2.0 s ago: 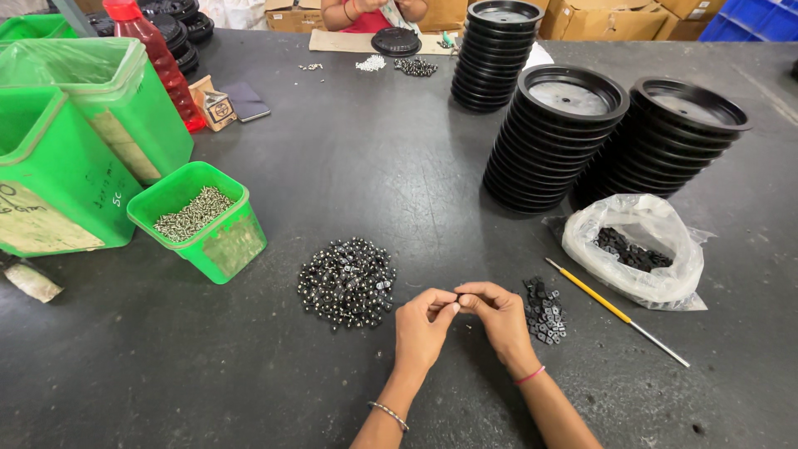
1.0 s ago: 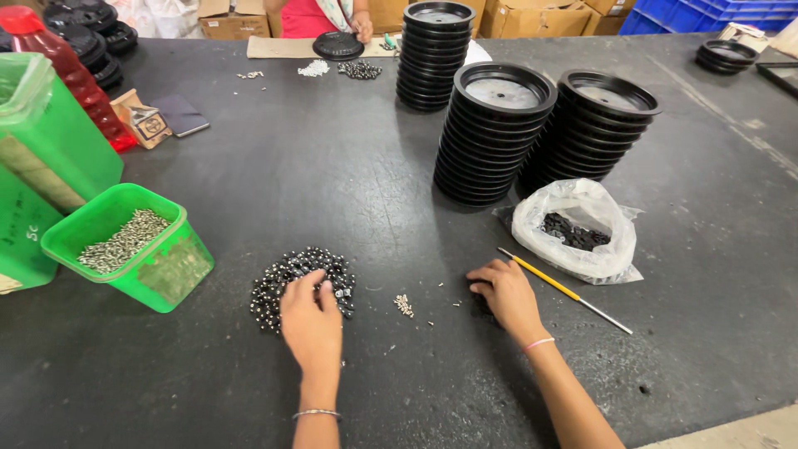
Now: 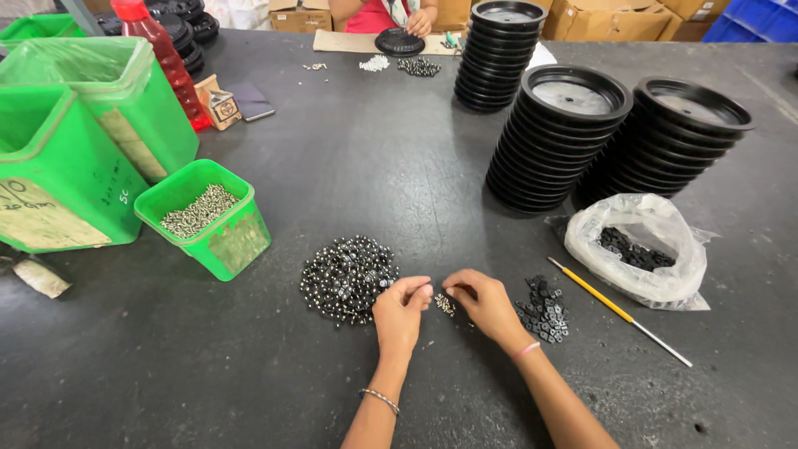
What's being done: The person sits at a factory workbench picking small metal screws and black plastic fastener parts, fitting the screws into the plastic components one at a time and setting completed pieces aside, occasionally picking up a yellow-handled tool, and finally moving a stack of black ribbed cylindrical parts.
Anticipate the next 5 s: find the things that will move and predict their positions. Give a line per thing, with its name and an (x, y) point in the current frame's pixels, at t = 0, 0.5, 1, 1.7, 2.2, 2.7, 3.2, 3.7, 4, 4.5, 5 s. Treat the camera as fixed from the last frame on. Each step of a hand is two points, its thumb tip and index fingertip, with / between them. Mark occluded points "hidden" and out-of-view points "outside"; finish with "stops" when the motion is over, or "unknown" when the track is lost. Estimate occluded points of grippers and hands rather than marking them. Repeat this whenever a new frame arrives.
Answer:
small black plastic fastener: (430, 283) (443, 288) (443, 289) (449, 288) (433, 278) (447, 290) (452, 293) hidden hidden hidden hidden
small black plastic fastener: hidden hidden hidden hidden hidden hidden hidden hidden (531, 275) (433, 283) (419, 276)
left hand: (429, 287)/(428, 279) (438, 294)/(436, 285) (441, 295)/(439, 287) (446, 295)/(446, 287) (434, 287)/(433, 280) (446, 297)/(442, 292) (449, 300)/(449, 294) (367, 276)/(364, 265) (399, 279)/(396, 269) (429, 284)/(433, 282) (417, 278)/(411, 275)
right hand: (452, 292)/(449, 287) (455, 293)/(451, 285) (453, 292)/(449, 288) (457, 291)/(452, 285) (463, 307)/(459, 297) (458, 294)/(458, 288) (459, 294)/(456, 285) (544, 275)/(549, 270) (533, 275)/(541, 274) (454, 285)/(450, 276) (446, 288)/(443, 285)

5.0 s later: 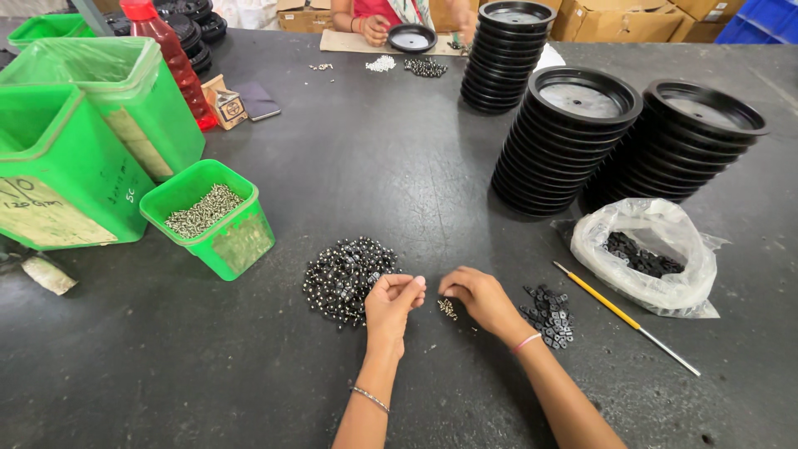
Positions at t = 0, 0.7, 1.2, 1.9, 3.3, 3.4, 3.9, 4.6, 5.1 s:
small black plastic fastener: (421, 279) (445, 289) (445, 290) (450, 294) (446, 289) (446, 290) (448, 291) (451, 293) hidden
left hand: (420, 281)/(413, 279) (441, 293)/(439, 288) (442, 295)/(440, 289) (442, 297)/(445, 291) (443, 295)/(441, 288) (444, 296)/(441, 290) (446, 298)/(445, 291) (447, 299)/(448, 295) (369, 275)/(363, 265)
right hand: (449, 292)/(446, 289) (455, 291)/(453, 285) (454, 294)/(451, 289) (456, 299)/(452, 290) (458, 292)/(456, 288) (458, 293)/(454, 287) (457, 294)/(453, 289) (458, 295)/(453, 288) (536, 289)/(539, 280)

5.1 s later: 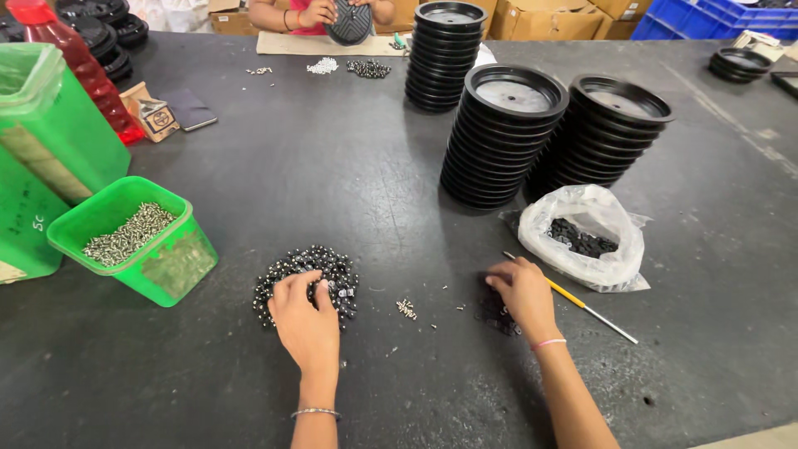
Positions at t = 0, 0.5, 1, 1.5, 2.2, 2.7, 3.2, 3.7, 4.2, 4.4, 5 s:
small black plastic fastener: hidden (450, 284) (393, 284) (392, 288) (405, 294) (408, 292) (387, 281) (399, 286) (401, 291) (404, 291) hidden
left hand: (324, 283)/(317, 274) (406, 296)/(402, 281) (389, 288)/(385, 283) (392, 293)/(388, 285) (401, 299)/(400, 293) (406, 297)/(407, 291) (380, 284)/(379, 280) (396, 293)/(395, 285) (400, 297)/(400, 290) (402, 300)/(403, 292) (321, 280)/(317, 274)
right hand: (490, 280)/(493, 271) (456, 289)/(457, 280) (419, 302)/(412, 294) (411, 300)/(413, 293) (414, 296)/(416, 291) (417, 293)/(413, 287) (407, 305)/(397, 296) (412, 292)/(412, 283) (410, 293)/(411, 289) (414, 295)/(410, 286) (482, 268)/(483, 257)

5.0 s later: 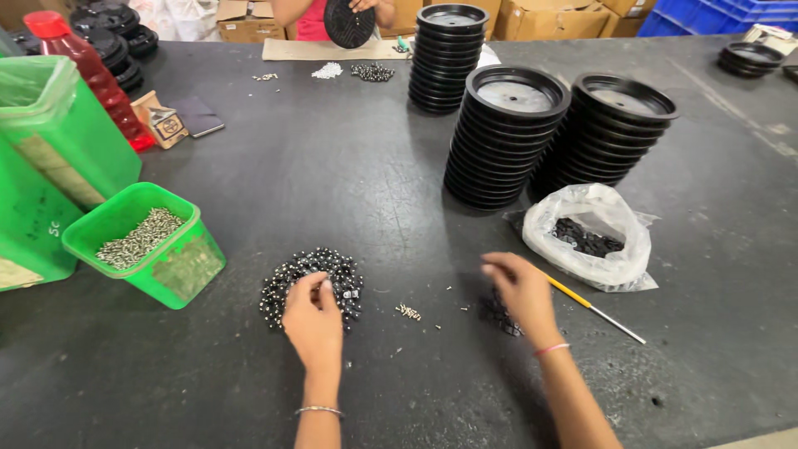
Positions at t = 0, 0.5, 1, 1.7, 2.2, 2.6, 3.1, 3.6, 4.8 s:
small black plastic fastener: hidden (480, 271) (403, 291) (407, 294) (417, 298) (419, 300) (422, 301) (386, 280) (374, 286)
left hand: (326, 282)/(322, 276) (357, 281)/(355, 276) (406, 298)/(402, 286) (407, 301)/(405, 291) (413, 305)/(410, 295) (417, 306)/(414, 299) (418, 306)/(418, 300) (380, 284)/(382, 278) (378, 287)/(378, 287)
right hand: (486, 268)/(487, 257) (482, 276)/(487, 269) (426, 313)/(429, 300) (431, 322)/(426, 314) (429, 302)/(428, 295) (428, 304)/(429, 297) (431, 303)/(425, 296) (423, 307)/(420, 295) (423, 302)/(427, 300)

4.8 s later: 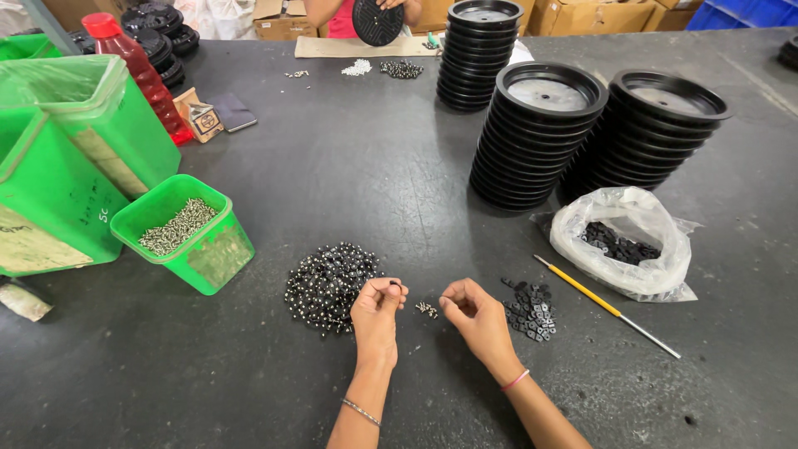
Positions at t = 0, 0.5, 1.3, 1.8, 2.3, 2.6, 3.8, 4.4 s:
yellow-handled metal tool: (606, 306) (606, 306) (606, 306) (606, 306) (606, 306) (606, 306) (522, 315) (524, 318)
small black plastic fastener: (395, 283) (404, 285) (438, 292) (440, 296) (442, 297) (448, 302) (431, 295) (432, 296)
left hand: (399, 285)/(399, 284) (407, 287)/(407, 286) (434, 298)/(433, 297) (435, 299)/(436, 299) (436, 302)/(436, 297) (449, 310)/(449, 295) (428, 298)/(432, 289) (429, 299)/(434, 291)
right hand: (443, 301)/(447, 300) (455, 299)/(455, 292) (448, 302)/(445, 295) (447, 303)/(447, 298) (448, 303)/(447, 300) (463, 302)/(456, 302) (477, 314)/(478, 303) (481, 314)/(480, 306)

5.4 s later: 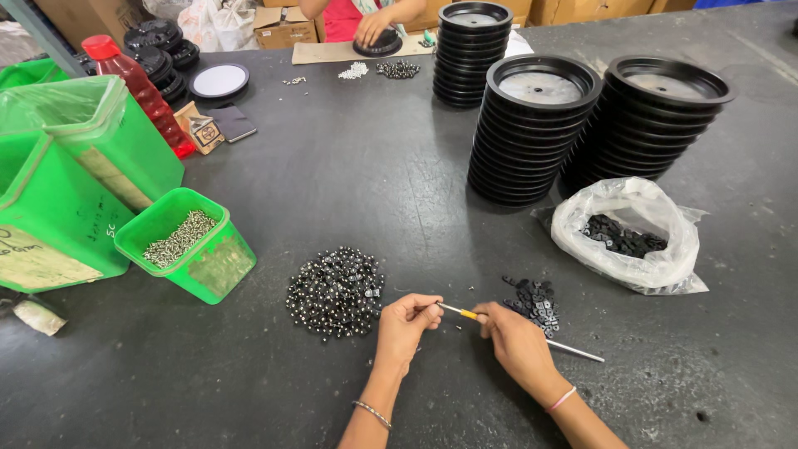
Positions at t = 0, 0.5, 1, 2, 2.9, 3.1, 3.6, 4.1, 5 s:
yellow-handled metal tool: (519, 332) (525, 330) (522, 327) (605, 293) (609, 279) stops
small black plastic fastener: hidden hidden hidden hidden (420, 299) (401, 289) (412, 295) (424, 300) (433, 300)
left hand: (437, 308)/(441, 300) (442, 312)/(444, 303) (441, 314)/(444, 307) (365, 286)/(364, 275) (417, 303)/(419, 295) (397, 295)/(397, 288) (411, 301)/(412, 293) (419, 306)/(417, 300) (431, 307)/(427, 300)
right hand: (482, 322)/(481, 312) (486, 325)/(490, 314) (497, 327)/(486, 316) (560, 278)/(554, 268) (430, 306)/(426, 297) (425, 310)/(424, 300) (441, 296)/(440, 288) (433, 306)/(434, 300) (441, 302)/(437, 297)

